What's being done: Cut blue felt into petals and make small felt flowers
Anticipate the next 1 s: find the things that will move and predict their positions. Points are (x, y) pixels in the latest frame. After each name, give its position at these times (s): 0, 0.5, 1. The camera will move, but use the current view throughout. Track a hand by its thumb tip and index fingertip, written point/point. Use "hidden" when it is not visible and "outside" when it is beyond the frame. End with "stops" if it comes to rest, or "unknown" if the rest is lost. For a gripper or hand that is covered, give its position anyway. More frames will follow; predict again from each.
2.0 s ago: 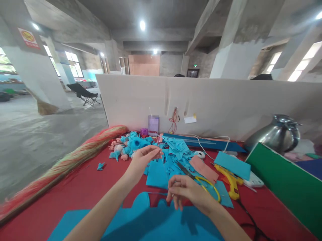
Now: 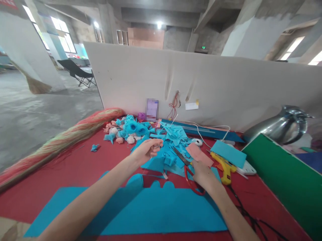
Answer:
scissors with red and yellow handles: (189, 167) (189, 164) (189, 158)
thin white wire: (166, 131) (164, 135) (159, 136)
left hand: (163, 141)/(162, 144) (160, 140)/(160, 141) (156, 136)/(155, 138)
right hand: (191, 170)/(193, 167) (190, 171)/(192, 164) (185, 163)/(186, 157)

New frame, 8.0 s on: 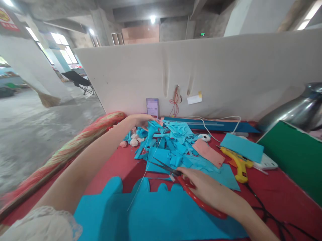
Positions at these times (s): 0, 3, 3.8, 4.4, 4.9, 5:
scissors with red and yellow handles: (180, 177) hidden (188, 158) stops
thin white wire: (144, 175) (150, 143) (127, 132) (148, 124) (170, 142) (171, 141)
large blue felt flower: (154, 129) (161, 142) (157, 140) (161, 123) (213, 126) (216, 121)
left hand: (159, 123)/(163, 125) (150, 142)/(147, 145) (134, 132)/(132, 136) (140, 142)/(140, 147) (146, 152)/(148, 157) (147, 152)/(149, 156)

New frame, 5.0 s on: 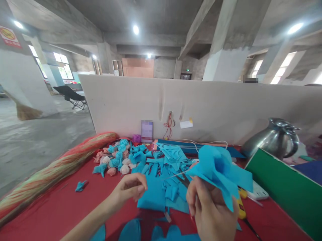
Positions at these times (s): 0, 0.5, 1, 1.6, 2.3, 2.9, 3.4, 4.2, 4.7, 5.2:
thin white wire: (172, 176) (170, 173) (167, 179) (168, 181) (168, 180) (164, 181) (138, 159) (99, 125) (98, 123) (98, 121)
large blue felt flower: (217, 171) (204, 173) (200, 170) (198, 171) (196, 172) (187, 169) (165, 167) (119, 143) stops
left hand: (144, 186)/(145, 191) (147, 186)/(148, 190) (150, 190)/(150, 195) (152, 193)/(151, 199) (153, 196)/(154, 200) (154, 192)/(153, 202) (128, 162)/(129, 168) (97, 144)/(99, 146) (96, 144)/(97, 147) (96, 144)/(97, 147)
right hand: (191, 177)/(194, 205) (198, 169)/(203, 193) (196, 164)/(195, 168) (196, 165)/(192, 168) (196, 165)/(192, 167) (188, 166)/(187, 166) (172, 164)/(172, 163) (127, 143)/(126, 142) (128, 142)/(129, 140) (126, 145)/(126, 142)

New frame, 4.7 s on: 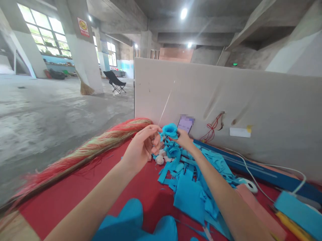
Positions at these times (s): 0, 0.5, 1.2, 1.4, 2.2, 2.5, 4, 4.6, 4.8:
scissors with red and yellow handles: (272, 236) hidden hidden hidden hidden hidden outside outside outside
thin white wire: (165, 107) (167, 105) (164, 102) (166, 103) (167, 106) (167, 106) (207, 187) (207, 199) (206, 203)
large blue felt flower: (170, 132) (168, 133) (163, 140) (163, 140) (170, 133) (170, 135) (166, 146) stops
left hand: (158, 129)/(161, 133) (158, 129)/(161, 133) (156, 128)/(160, 132) (156, 128)/(161, 133) (157, 129)/(161, 134) (157, 129)/(161, 134) (206, 185)/(208, 195) (211, 194)/(209, 205) (212, 197)/(211, 209)
right hand: (169, 134)/(168, 132) (166, 136)/(165, 133) (164, 139)/(163, 136) (158, 145)/(158, 142) (169, 130)/(170, 131) (169, 132)/(170, 131) (243, 226)/(244, 221) outside/(257, 223) outside/(255, 218)

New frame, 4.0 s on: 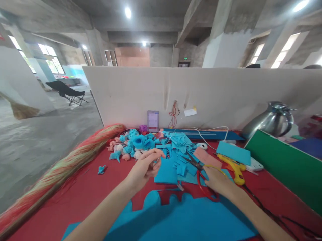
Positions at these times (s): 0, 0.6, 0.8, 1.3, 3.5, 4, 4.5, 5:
scissors with red and yellow handles: (201, 169) (202, 170) (202, 170) (203, 167) hidden hidden (200, 186) (215, 176)
thin white wire: (162, 155) (166, 163) (167, 166) (169, 167) (150, 210) (147, 218) (139, 209) hidden
left hand: (162, 153)/(164, 159) (168, 159)/(168, 166) (170, 161)/(170, 168) (171, 162)/(170, 170) (180, 172)/(178, 181) (182, 173)/(179, 184) (175, 168)/(178, 177) (172, 156)/(171, 153)
right hand: (201, 173)/(202, 169) (214, 179)/(208, 167) (211, 179)/(207, 164) (209, 179)/(206, 159) unknown

